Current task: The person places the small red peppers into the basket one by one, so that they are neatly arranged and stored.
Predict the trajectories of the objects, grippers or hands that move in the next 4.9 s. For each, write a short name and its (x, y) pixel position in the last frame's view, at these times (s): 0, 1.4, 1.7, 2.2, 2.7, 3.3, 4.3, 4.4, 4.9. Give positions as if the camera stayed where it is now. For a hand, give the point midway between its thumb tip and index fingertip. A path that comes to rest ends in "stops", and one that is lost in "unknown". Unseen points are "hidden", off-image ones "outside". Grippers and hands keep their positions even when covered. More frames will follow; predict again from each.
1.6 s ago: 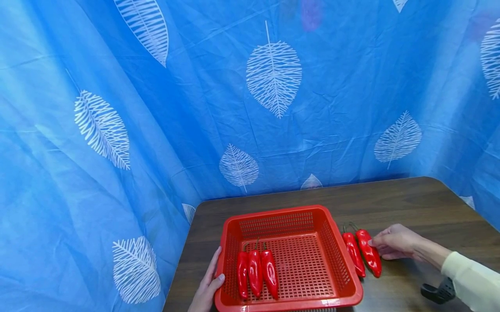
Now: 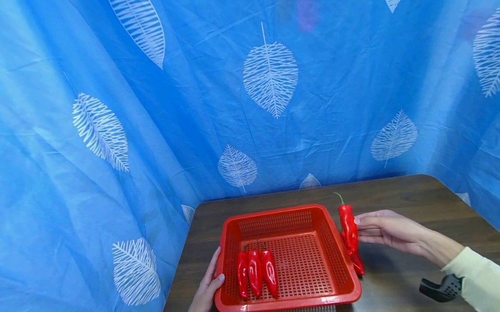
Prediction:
small red pepper: (349, 229) (279, 246) (277, 250) (282, 261) (282, 266) stops
right hand: (355, 223) (283, 238) (280, 244) (285, 255) (287, 257) (288, 255) (313, 232) (319, 230) (343, 225)

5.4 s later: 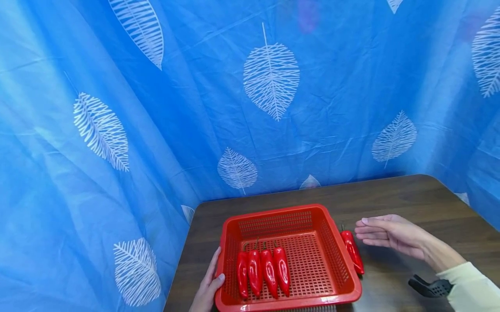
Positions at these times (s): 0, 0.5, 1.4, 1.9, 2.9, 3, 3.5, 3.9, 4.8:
small red pepper: (352, 251) (352, 251) (352, 251) (353, 252) (352, 251) (352, 251) (358, 242) (357, 231) (309, 238)
right hand: (363, 224) (369, 235) (361, 243) (359, 244) (352, 246) (353, 245) (365, 233) (366, 218) (312, 227)

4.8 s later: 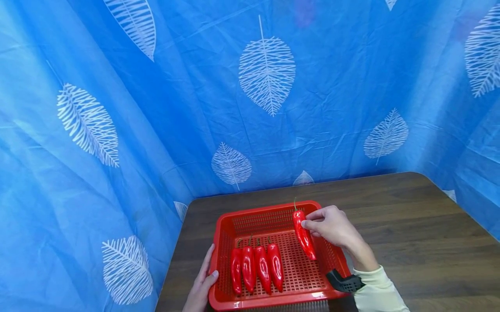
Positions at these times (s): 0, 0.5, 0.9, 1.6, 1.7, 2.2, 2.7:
small red pepper: (304, 235) (288, 244) (286, 253) (291, 261) (291, 262) (289, 266) (292, 266)
right hand: (307, 224) (289, 236) (288, 245) (291, 255) (291, 256) (290, 257) (293, 254)

